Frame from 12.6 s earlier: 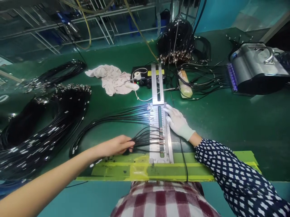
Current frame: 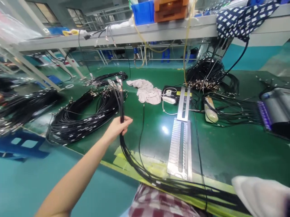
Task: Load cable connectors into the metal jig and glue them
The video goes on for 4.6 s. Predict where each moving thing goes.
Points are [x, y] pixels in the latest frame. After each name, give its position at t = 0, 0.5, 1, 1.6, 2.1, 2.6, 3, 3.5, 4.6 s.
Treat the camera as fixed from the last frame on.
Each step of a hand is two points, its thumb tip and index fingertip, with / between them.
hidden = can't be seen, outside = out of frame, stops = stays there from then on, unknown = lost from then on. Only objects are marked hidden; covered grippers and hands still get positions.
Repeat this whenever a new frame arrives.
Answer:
bundle of black cables with metal connectors: [152, 178] [158, 170] [113, 149] [127, 128] [132, 123] [137, 120] [140, 119] [143, 119] [140, 122]
left hand: [134, 119]/[132, 121] [139, 108]/[137, 115] unknown

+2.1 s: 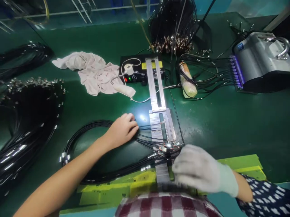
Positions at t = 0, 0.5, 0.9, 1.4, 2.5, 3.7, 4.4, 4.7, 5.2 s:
bundle of black cables with metal connectors: [66, 159] [77, 146] [83, 142] [89, 139] [84, 147] [90, 142] [76, 159] [75, 160] [85, 151]
left hand: [139, 127]/[136, 131] [147, 120]/[150, 121] [147, 119]/[153, 119] [146, 121]/[153, 119] [148, 131]/[149, 131] [147, 124]/[155, 121] [149, 124]/[153, 121] [150, 125]/[152, 124] [151, 125]/[157, 123]
right hand: [174, 173]/[175, 173] [175, 116]/[173, 118] [174, 116]/[172, 119] [174, 117]/[172, 120] [174, 116]/[172, 119] [173, 117]/[171, 119] [179, 122]/[176, 125] stops

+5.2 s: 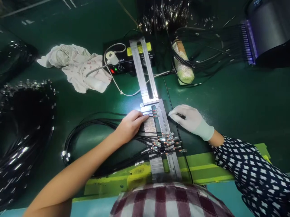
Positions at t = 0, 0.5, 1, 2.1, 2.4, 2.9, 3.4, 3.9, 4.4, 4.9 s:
bundle of black cables with metal connectors: [67, 155] [71, 152] [69, 154] [60, 161] [63, 160] [65, 156] [67, 156] [65, 159] [66, 157] [68, 155]
left hand: [142, 120]/[149, 117] [143, 120]/[150, 117] [148, 119]/[153, 115] [142, 131]/[143, 132] [137, 126]/[145, 122] [137, 124]/[145, 121] [141, 126]/[148, 121] [145, 138]/[146, 135] [138, 128]/[146, 124] [136, 128]/[147, 123]
right hand: [172, 114]/[170, 118] [172, 115]/[170, 117] [172, 114]/[170, 117] [173, 121]/[170, 123] stops

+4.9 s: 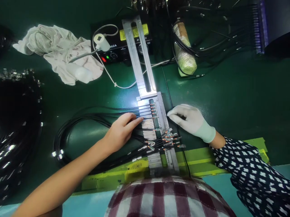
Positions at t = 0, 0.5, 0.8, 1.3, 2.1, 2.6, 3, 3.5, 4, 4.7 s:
bundle of black cables with metal connectors: [58, 153] [60, 151] [60, 152] [55, 159] [57, 155] [58, 154] [56, 156] [43, 171] [42, 173] [51, 159]
left hand: [132, 124]/[144, 119] [135, 122]/[145, 118] [132, 125]/[143, 119] [143, 130]/[148, 124] [139, 125]/[148, 120] [138, 126]/[148, 120] [138, 129]/[145, 122] [144, 90]/[141, 93] [135, 136]/[138, 133] [139, 123]/[145, 120]
right hand: [171, 115]/[168, 117] [171, 115]/[168, 117] [170, 115]/[168, 117] [174, 123]/[171, 126] [172, 121]/[170, 124] [172, 121]/[170, 124] [172, 119]/[169, 118] [161, 114]/[159, 110] [165, 136]/[158, 131] [174, 111]/[171, 112]

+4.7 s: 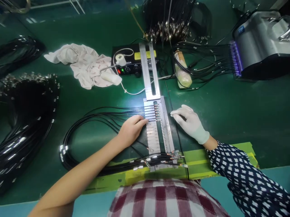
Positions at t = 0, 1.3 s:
left hand: [143, 123]/[148, 122] [140, 137]/[145, 130]

